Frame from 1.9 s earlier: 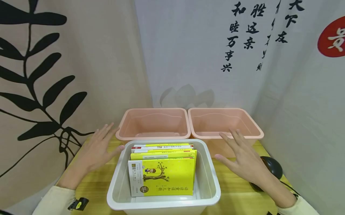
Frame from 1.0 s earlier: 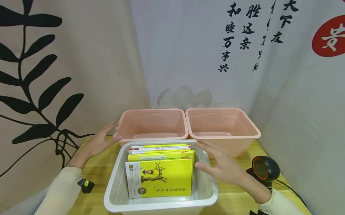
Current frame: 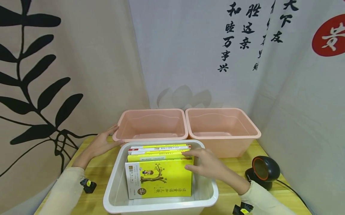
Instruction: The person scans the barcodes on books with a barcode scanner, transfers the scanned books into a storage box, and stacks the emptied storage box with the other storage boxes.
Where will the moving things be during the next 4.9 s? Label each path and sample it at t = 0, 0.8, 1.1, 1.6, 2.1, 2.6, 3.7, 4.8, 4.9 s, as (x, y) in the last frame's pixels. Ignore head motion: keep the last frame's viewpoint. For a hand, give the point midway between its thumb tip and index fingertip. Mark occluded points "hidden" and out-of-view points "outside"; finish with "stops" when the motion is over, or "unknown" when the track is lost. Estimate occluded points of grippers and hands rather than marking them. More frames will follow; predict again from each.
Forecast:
yellow book with tree illustration: (160, 179) (160, 180) (159, 181) (161, 181) (164, 178) (162, 169) (189, 140) (247, 138) (250, 141)
right hand: (180, 160) (180, 168) (180, 171) (180, 169) (182, 163) (186, 154) (222, 128) (280, 124) (284, 126)

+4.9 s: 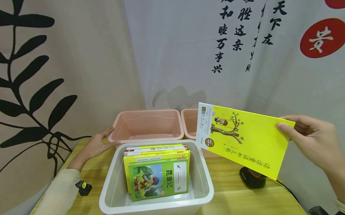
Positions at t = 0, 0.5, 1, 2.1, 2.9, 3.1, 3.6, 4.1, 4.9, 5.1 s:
yellow book with tree illustration: (243, 139) (253, 152) (258, 169) (264, 178) (259, 160) (257, 151) (244, 128) (220, 113) (174, 108) (165, 111)
right hand: (275, 125) (283, 137) (279, 149) (275, 156) (278, 140) (279, 132) (271, 109) (244, 93) (194, 92) (184, 95)

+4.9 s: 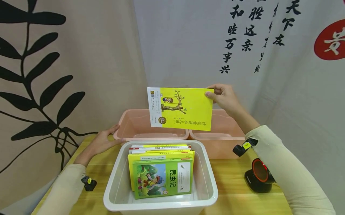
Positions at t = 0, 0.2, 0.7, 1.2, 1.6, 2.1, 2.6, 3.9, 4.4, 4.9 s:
yellow book with tree illustration: (180, 108) (171, 110) (156, 116) (152, 125) (152, 129) (155, 129) (156, 136) stops
right hand: (201, 92) (190, 95) (173, 102) (165, 111) (164, 119) (165, 121) (172, 112) (179, 147) (178, 156) (177, 161)

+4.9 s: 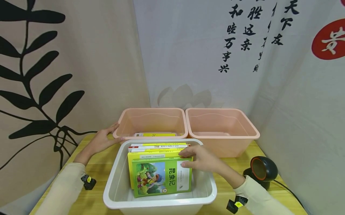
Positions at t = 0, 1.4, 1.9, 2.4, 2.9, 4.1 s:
green book with cartoon cover: (162, 177) (163, 178) (165, 174) (164, 163) (166, 152) (208, 133)
right hand: (176, 159) (177, 163) (178, 158) (182, 146) (186, 135) (232, 116)

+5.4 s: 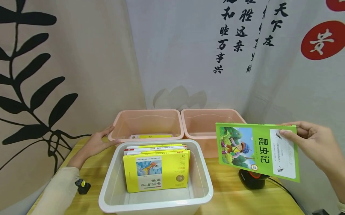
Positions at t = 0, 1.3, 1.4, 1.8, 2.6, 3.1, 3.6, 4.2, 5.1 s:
green book with cartoon cover: (257, 149) (261, 175) (261, 175) (265, 180) (255, 151) (234, 126) (205, 113) (176, 108) (150, 120)
right hand: (276, 131) (270, 156) (269, 157) (271, 157) (275, 135) (253, 111) (224, 99) (193, 93) (162, 104)

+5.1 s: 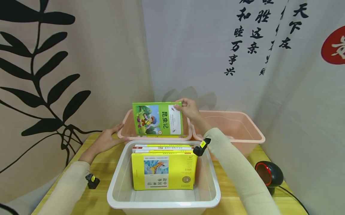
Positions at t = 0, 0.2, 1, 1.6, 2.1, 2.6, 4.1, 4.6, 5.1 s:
green book with cartoon cover: (158, 119) (157, 123) (156, 130) (162, 131) (161, 135) stops
right hand: (171, 105) (168, 109) (164, 120) (168, 119) (177, 116) (179, 129) (182, 157) (182, 162) (183, 162)

